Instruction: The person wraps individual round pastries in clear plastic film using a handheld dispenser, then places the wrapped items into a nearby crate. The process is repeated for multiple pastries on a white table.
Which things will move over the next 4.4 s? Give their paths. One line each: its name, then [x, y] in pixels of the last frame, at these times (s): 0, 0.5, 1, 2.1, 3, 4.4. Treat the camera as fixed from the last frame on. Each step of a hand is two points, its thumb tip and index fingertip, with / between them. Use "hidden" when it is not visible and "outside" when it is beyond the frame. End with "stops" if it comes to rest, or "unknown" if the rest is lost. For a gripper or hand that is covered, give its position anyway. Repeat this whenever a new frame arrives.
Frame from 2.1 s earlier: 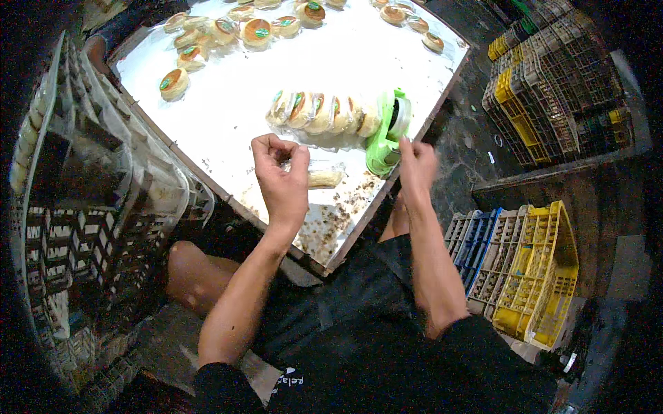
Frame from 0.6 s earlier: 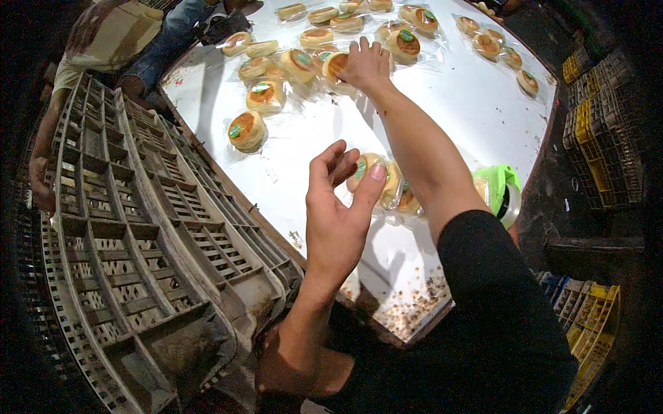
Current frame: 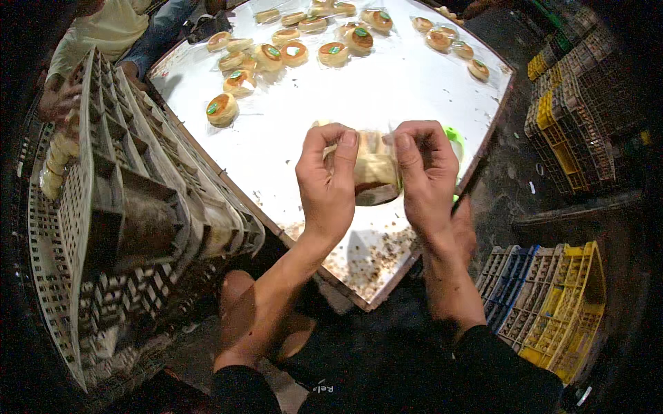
round pastry in clear wrapper: [375, 174] [382, 254] [356, 237] [350, 250] [365, 197] [307, 142]
left hand: [334, 129]/[339, 133] [350, 160]/[356, 178] [345, 183]/[350, 190] [360, 193]/[316, 160] [335, 173]/[324, 167] [319, 118]/[282, 124]
right hand: [402, 132]/[400, 129] [434, 171]/[425, 168] [369, 209]/[389, 172] [371, 210]/[372, 199] [447, 177]/[447, 184] [366, 110]/[372, 106]

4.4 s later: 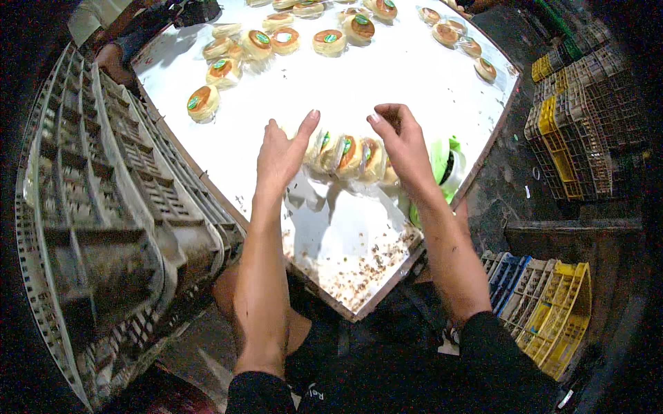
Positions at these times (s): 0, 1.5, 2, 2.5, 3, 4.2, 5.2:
round pastry in clear wrapper: [302, 144] [285, 146] stops
round pastry in clear wrapper: [328, 41] [382, 270] [367, 287] [363, 277] [351, 265] [352, 263] [349, 243]
left hand: [317, 118]/[275, 120] [388, 250]/[363, 221] [327, 227]/[341, 240] [368, 246]/[359, 232] [337, 227]/[336, 224] [360, 237]/[334, 198] [332, 208]/[318, 201]
right hand: [372, 114]/[378, 108] [451, 230]/[439, 220] [444, 239]/[430, 228] [421, 222]/[422, 204] [361, 243]/[379, 216] [370, 243]/[370, 235] [455, 207]/[450, 215]

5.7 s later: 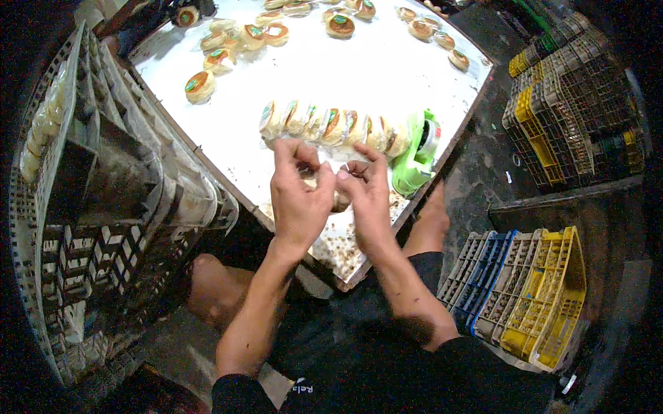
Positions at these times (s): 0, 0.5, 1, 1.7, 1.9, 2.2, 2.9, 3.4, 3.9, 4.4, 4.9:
round pastry in clear wrapper: [331, 191] [239, 114] [259, 119] stops
round pastry in clear wrapper: [252, 36] [252, 36] [252, 36] [354, 130] [332, 170] [371, 202] [348, 192] [352, 202] [355, 186] [339, 186] [334, 182]
left hand: [327, 166]/[312, 156] [261, 109]/[241, 104] [255, 87]/[232, 91] [306, 110]/[310, 115] [299, 103]/[313, 113] [336, 151]/[337, 154] [346, 160]/[344, 158] [349, 163]/[308, 122] [355, 169]/[343, 172] [326, 164]/[305, 164] [322, 155]/[307, 151]
right hand: [346, 171]/[349, 155] [321, 101]/[325, 100] [245, 58]/[254, 57] [369, 129]/[379, 114] [357, 164]/[361, 145] [432, 150]/[423, 152] [353, 181]/[364, 149] [362, 171]/[363, 158] [369, 165]/[375, 164] [427, 164]/[426, 170] [411, 182]/[404, 188]

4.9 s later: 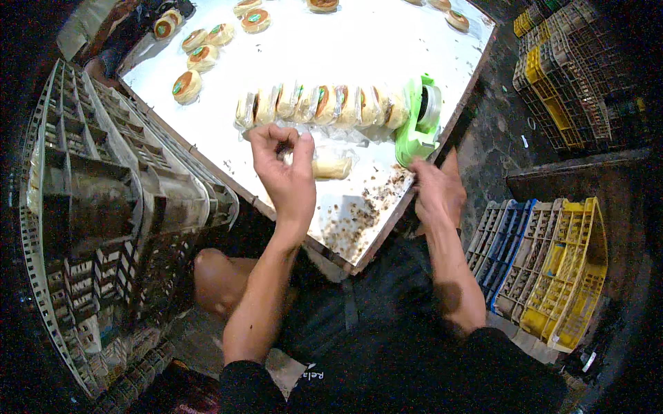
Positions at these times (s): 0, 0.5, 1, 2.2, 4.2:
round pastry in clear wrapper: [324, 165] [333, 189] [224, 119] hidden hidden
bunch of wrapped pastries: [277, 106] [277, 106] [262, 110] hidden [54, 148]
bunch of wrapped pastries: [358, 107] [358, 107] [358, 107] [358, 107] [348, 11]
left hand: [306, 139]/[288, 138] [311, 154]/[292, 149] [233, 86]/[208, 93] unknown
right hand: [413, 154]/[406, 162] [330, 167]/[322, 153] [309, 105]/[313, 89] unknown

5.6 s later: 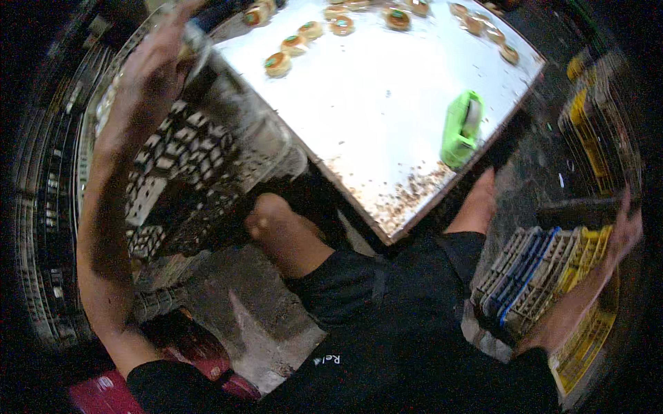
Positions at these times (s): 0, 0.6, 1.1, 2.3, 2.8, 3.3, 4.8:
round pastry in clear wrapper: [278, 65] [278, 65] [278, 65] [278, 65] [278, 65] [278, 65] [404, 120]
yellow plastic crate: [588, 305] [600, 320] hidden [105, 137] [109, 119] [101, 150] [134, 97]
left hand: [190, 45]/[198, 2] [439, 148]/[462, 97] [385, 155]/[381, 118] [392, 185]/[376, 147] [368, 176]/[358, 146] [379, 168]/[371, 144] [363, 67]/[372, 85]
right hand: [624, 202]/[638, 195] [596, 299]/[602, 302] unknown

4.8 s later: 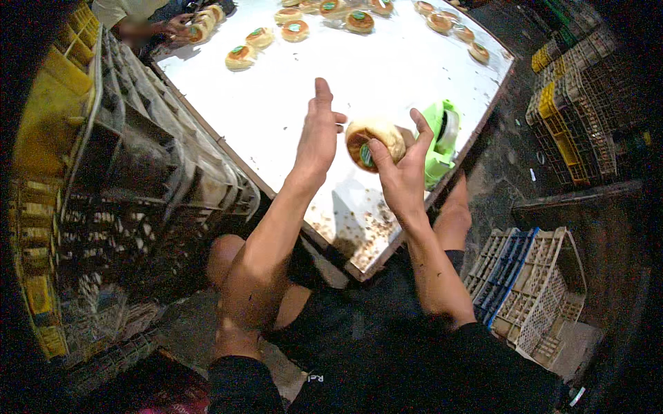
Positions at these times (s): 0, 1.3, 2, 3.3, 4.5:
round pastry in clear wrapper: [374, 144] [352, 156] [367, 195] [370, 168] hidden
left hand: [323, 81]/[332, 100] [355, 126]/[358, 130] [361, 147]/[320, 103] [359, 139]/[341, 126] [370, 94]/[371, 99]
right hand: [365, 143]/[402, 113] [386, 134]/[394, 113] [375, 158]/[374, 147] [416, 171]/[412, 183] [375, 70]/[391, 76]

